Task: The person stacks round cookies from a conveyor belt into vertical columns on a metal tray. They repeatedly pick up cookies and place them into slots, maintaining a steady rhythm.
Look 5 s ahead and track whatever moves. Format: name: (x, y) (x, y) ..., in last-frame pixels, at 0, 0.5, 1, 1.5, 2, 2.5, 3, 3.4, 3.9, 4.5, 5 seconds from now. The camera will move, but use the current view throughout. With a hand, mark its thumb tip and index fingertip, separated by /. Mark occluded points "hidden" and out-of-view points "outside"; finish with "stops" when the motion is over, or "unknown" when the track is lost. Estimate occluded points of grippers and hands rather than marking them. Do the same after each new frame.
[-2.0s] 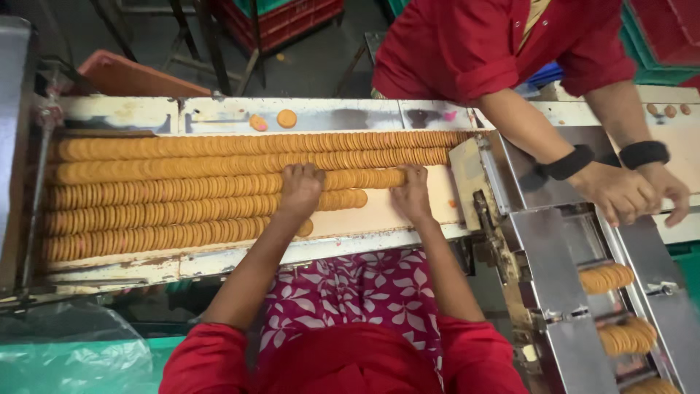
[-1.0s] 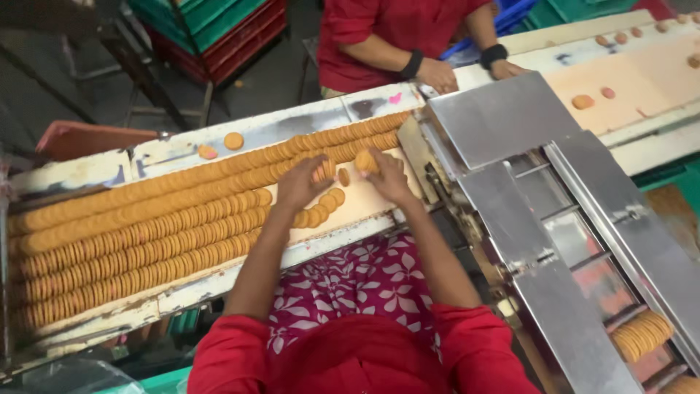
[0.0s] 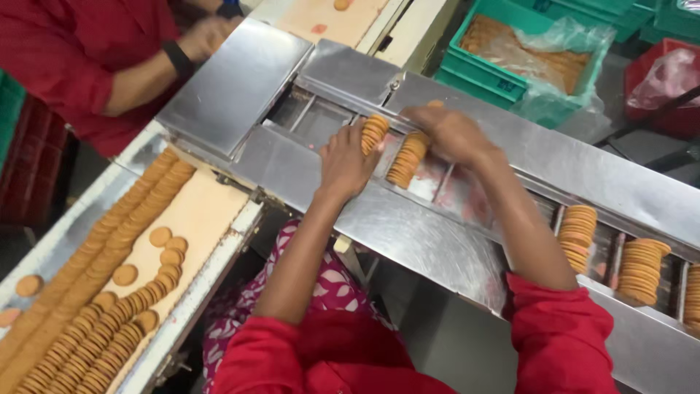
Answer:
stack of round cookies: (373, 132) (358, 188) hidden hidden hidden hidden hidden hidden hidden hidden hidden
stack of round cookies: hidden hidden hidden (76, 315) (94, 284) (88, 222) (353, 137) (377, 165) (377, 165) hidden hidden
stack of round cookies: hidden hidden (167, 251) (136, 273) (156, 244) (142, 177) (401, 165) (425, 159) (425, 159) hidden hidden
round cookie: hidden hidden hidden hidden hidden hidden hidden (348, 165) (185, 209) hidden hidden
stack of round cookies: hidden hidden hidden hidden hidden hidden hidden hidden (81, 325) (89, 342) (105, 330)
stack of round cookies: hidden hidden hidden hidden hidden hidden hidden hidden (121, 286) (125, 307) (154, 285)
left hand: (380, 149)/(360, 121) (273, 295)/(264, 267) (189, 277)/(159, 259) (120, 317)/(108, 302) (172, 262)/(140, 246) (158, 215)/(132, 193) (371, 147)/(358, 125) (354, 168)/(345, 130) (202, 221)/(160, 199) (112, 350)/(92, 330) (176, 311)/(139, 301)
right hand: (432, 139)/(408, 114) (196, 190)/(182, 192) (195, 233)/(183, 220) (166, 268)/(144, 250) (174, 261)/(153, 237) (172, 191)/(151, 158) (402, 187)/(391, 158) (443, 109)/(434, 78) (195, 205)/(178, 186) (174, 298)/(155, 276) (188, 293)/(163, 275)

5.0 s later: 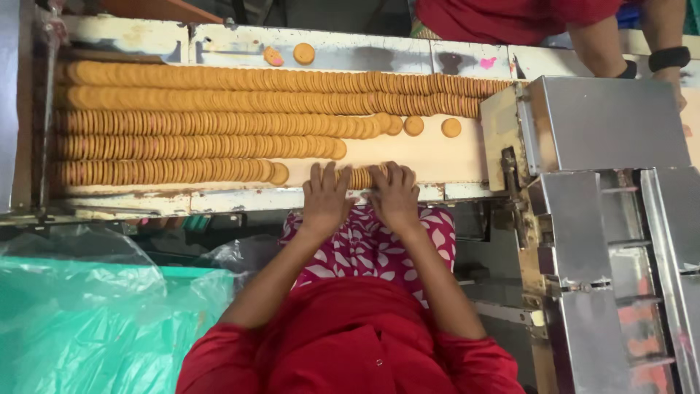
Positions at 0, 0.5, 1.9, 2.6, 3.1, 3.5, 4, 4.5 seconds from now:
stack of round cookies: (330, 177) (396, 182) outside hidden hidden hidden hidden hidden
stack of round cookies: (375, 176) (438, 168) outside hidden hidden hidden hidden hidden
stack of round cookies: hidden hidden hidden (290, 139) (335, 156) (348, 150) (485, 161) (685, 270)
stack of round cookies: hidden hidden hidden (343, 143) (378, 161) (391, 153) (551, 146) (648, 326)
left hand: (353, 202)/(347, 170) (391, 183)/(391, 148) (463, 291)/(489, 275) (282, 149)/(273, 125) (351, 172)/(345, 144) (364, 171)/(367, 140) (489, 184)/(493, 147) (683, 287)/(685, 258)
right hand: (369, 198)/(373, 168) (414, 173)/(429, 134) (622, 257)/(623, 239) (378, 159)/(384, 142) (385, 175)/(398, 145) (376, 173)/(379, 142) (540, 175)/(575, 139) (647, 354)/(663, 324)

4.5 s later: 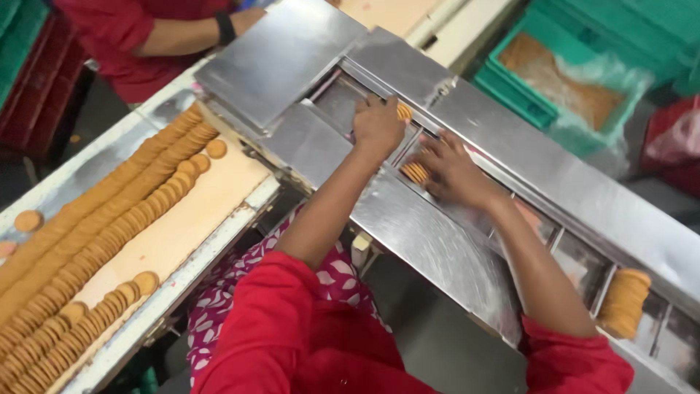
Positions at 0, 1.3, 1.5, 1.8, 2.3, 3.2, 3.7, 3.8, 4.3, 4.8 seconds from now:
stack of round cookies: hidden (86, 246) (111, 237) (123, 248) (124, 241) (388, 107) (381, 170) (381, 170) hidden hidden
stack of round cookies: hidden (152, 213) (171, 209) (185, 215) (188, 217) (450, 183) (470, 229) hidden hidden hidden
stack of round cookies: hidden hidden hidden hidden hidden hidden hidden hidden (81, 330) (106, 319)
left hand: (408, 124)/(391, 105) (100, 258)/(92, 240) (142, 250)/(124, 226) (175, 239)/(154, 220) (170, 237)/(146, 219) (395, 117)/(371, 90) (354, 235)/(344, 198) (345, 255)/(338, 217) (99, 352)/(64, 341) (156, 306)/(117, 297)
right hand: (432, 189)/(413, 163) (187, 206)/(168, 186) (193, 212)/(165, 195) (186, 236)/(169, 206) (193, 232)/(179, 206) (462, 187)/(443, 156) (458, 178)/(447, 160) (383, 196)/(372, 180) (186, 252)/(180, 240) (164, 284)/(141, 257)

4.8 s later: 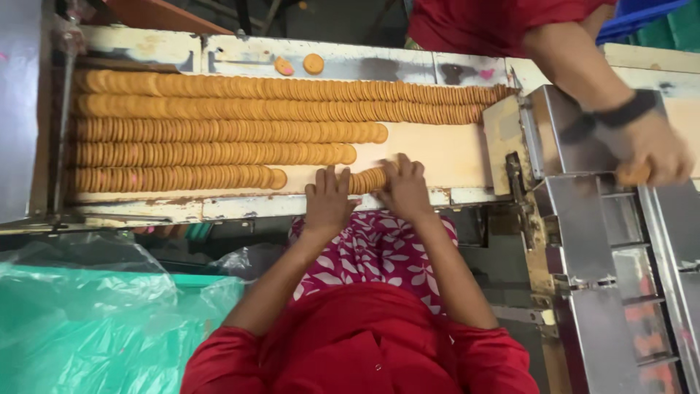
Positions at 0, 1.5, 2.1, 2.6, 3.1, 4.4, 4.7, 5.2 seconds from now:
stack of round cookies: (334, 183) outside (693, 324) hidden hidden hidden hidden hidden
stack of round cookies: (375, 178) outside hidden hidden hidden hidden hidden hidden
stack of round cookies: hidden hidden hidden (230, 210) (288, 201) (653, 285) outside outside
stack of round cookies: hidden hidden hidden (286, 193) (339, 189) (693, 251) outside outside
left hand: (357, 203)/(345, 172) outside (532, 354)/(571, 336) (247, 221)/(251, 199) (289, 209)/(285, 181) (536, 244)/(544, 206) (696, 298)/outside outside
right hand: (375, 194)/(385, 161) outside outside (343, 204)/(341, 194) (344, 210)/(351, 175) (628, 256)/(670, 221) outside outside

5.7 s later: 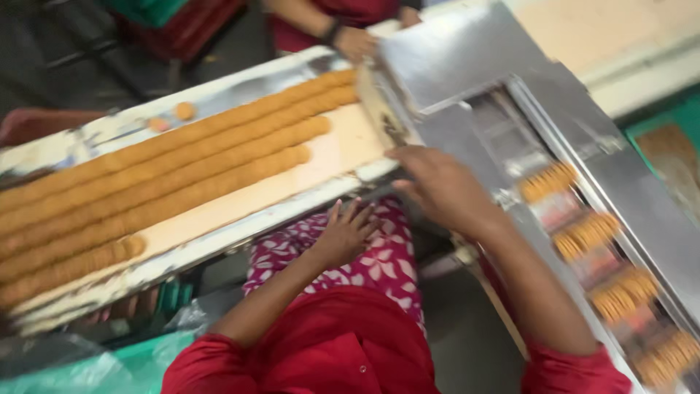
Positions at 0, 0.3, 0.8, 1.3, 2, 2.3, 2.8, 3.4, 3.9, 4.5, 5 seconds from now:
stack of round cookies: (235, 178) (211, 181) (215, 181) (226, 185) (472, 161) (588, 175) (597, 226) hidden hidden hidden hidden
stack of round cookies: (284, 161) (269, 159) (264, 167) (277, 166) (595, 171) (661, 298) (674, 335) hidden hidden hidden hidden
stack of round cookies: hidden hidden hidden hidden hidden hidden hidden (270, 142) (291, 145) (320, 128) (521, 160)
stack of round cookies: hidden hidden hidden hidden hidden hidden hidden (320, 118) (331, 135) (351, 164) (596, 270)
left hand: (370, 248)/(381, 217) (238, 208)/(228, 183) (256, 201)/(241, 170) (264, 192)/(252, 168) (471, 178)/(467, 141) (585, 191)/(584, 162) (491, 286)/(515, 253) (265, 167)/(259, 144) (291, 151)/(290, 132) (336, 139)/(327, 112) (519, 171)/(529, 159)
right hand: (404, 187)/(399, 156) (297, 176)/(302, 139) (272, 189)/(267, 161) (280, 186)/(270, 162) (576, 189)/(598, 150) (643, 319)/(629, 281) outside (343, 136)/(355, 103) (324, 148)/(319, 120) (353, 177)/(353, 149) (573, 282)/(601, 255)

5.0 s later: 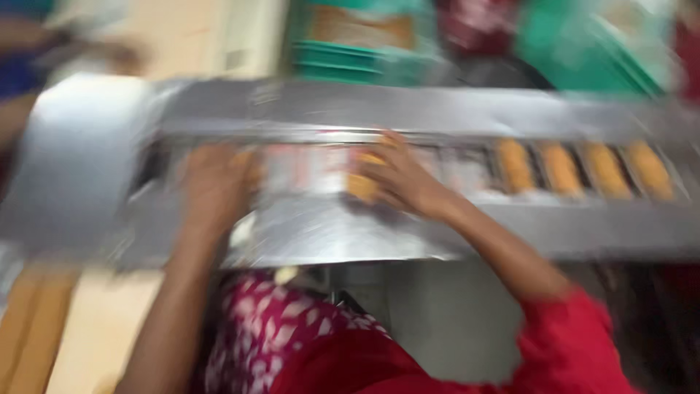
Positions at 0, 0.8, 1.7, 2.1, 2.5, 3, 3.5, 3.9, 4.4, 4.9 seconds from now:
stack of round cookies: (246, 170) (293, 194) hidden hidden hidden hidden hidden hidden hidden hidden
stack of round cookies: hidden hidden hidden outside outside outside outside (16, 353) (192, 182) (206, 178)
left hand: (256, 177)/(250, 163) (287, 204)/(302, 201) outside outside outside outside outside outside outside outside
right hand: (368, 198)/(352, 170) (379, 179)/(345, 164) (139, 389)/(94, 370) (127, 377)/(105, 374) outside outside outside (61, 344)/(18, 332) (214, 182)/(187, 168) outside

